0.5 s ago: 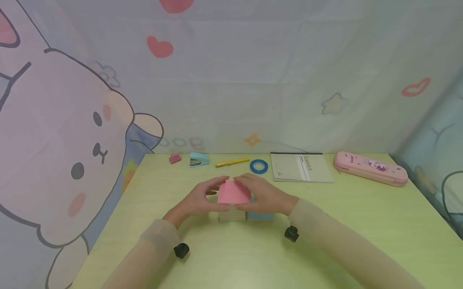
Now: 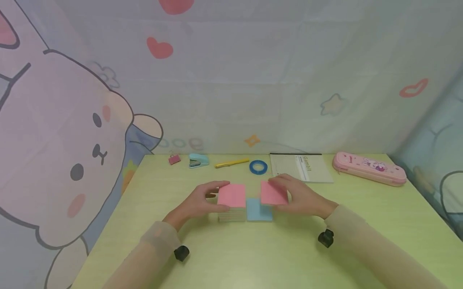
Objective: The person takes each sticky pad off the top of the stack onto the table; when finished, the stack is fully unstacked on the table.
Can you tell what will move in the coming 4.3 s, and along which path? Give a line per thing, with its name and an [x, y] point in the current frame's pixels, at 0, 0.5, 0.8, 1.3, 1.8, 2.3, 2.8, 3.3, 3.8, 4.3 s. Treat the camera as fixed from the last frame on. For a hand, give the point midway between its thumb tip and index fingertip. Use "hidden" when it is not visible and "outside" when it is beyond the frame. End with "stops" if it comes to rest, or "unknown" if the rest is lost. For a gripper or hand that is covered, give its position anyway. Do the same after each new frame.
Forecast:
pink sticky note pad: [274, 193] [287, 207] [287, 208] stops
pink sticky note pad: [232, 195] [232, 195] [232, 195] [232, 195] [231, 195] [254, 194] [301, 202] [313, 208] stops
right hand: [266, 190] [279, 202] [279, 204] [265, 196] [225, 193] [248, 192] [291, 198] [303, 204] [299, 201] [254, 190]

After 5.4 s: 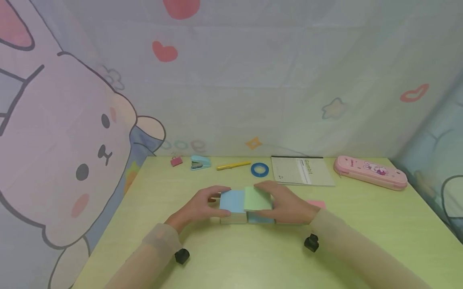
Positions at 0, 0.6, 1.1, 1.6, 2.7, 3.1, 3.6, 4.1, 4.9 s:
green sticky note pad: [258, 198] [310, 205] [336, 210] [341, 212] stops
blue sticky note pad: [232, 201] [232, 201] [232, 201] [232, 201] [232, 201] [232, 201] [237, 202] [249, 212] [239, 243]
right hand: [253, 195] [299, 201] [326, 206] [332, 208] [266, 193] [236, 196] [242, 198] [253, 209] [244, 237]

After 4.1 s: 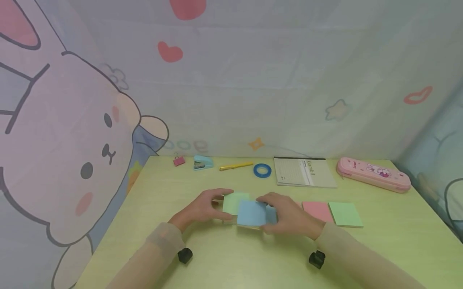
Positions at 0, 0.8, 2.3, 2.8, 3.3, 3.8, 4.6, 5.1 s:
blue sticky note pad: [252, 213] [242, 243] [238, 241] stops
green sticky note pad: [234, 202] [234, 202] [234, 202] [253, 205] [273, 238] [268, 241] stops
right hand: [256, 209] [246, 237] [234, 201] [252, 202] [269, 233] [265, 239] [266, 234] [246, 206]

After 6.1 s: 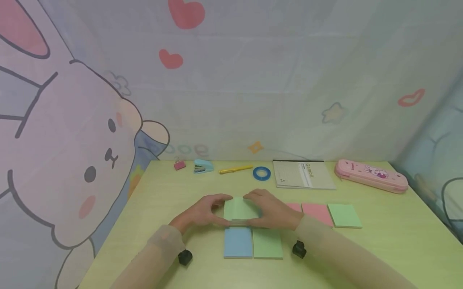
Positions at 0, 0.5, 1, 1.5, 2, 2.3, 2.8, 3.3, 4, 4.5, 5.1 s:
green sticky note pad: [245, 208] [278, 219] [301, 238] [298, 242] stops
green sticky note pad: [229, 210] [229, 210] [229, 210] [229, 210] [229, 210] [229, 210] [229, 210] [229, 210] [240, 209] [279, 209] [323, 237]
right hand: [243, 206] [273, 216] [296, 233] [292, 238] [292, 239] [291, 237] [267, 211] [237, 206] [237, 205] [274, 207] [316, 237]

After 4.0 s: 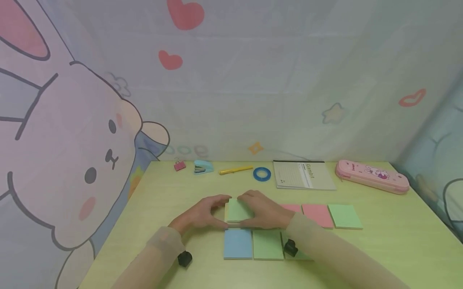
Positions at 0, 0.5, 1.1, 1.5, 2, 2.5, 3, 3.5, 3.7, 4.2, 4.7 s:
green sticky note pad: [239, 210] [279, 210] [323, 238] [329, 245] stops
yellow sticky note pad: hidden [237, 213] [237, 213] [237, 213] [237, 213] [237, 213] [237, 213] [237, 213] [237, 212] [249, 206] [307, 208]
right hand: [237, 206] [274, 208] [316, 238] [322, 244] [321, 243] [308, 218] [256, 204] [235, 208] [234, 208] [247, 202] [301, 205]

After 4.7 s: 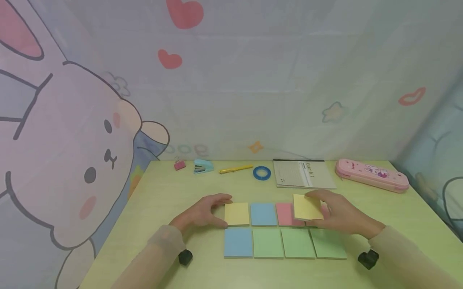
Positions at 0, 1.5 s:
yellow sticky note pad: [307, 207] [357, 242]
right hand: [301, 204] [352, 242]

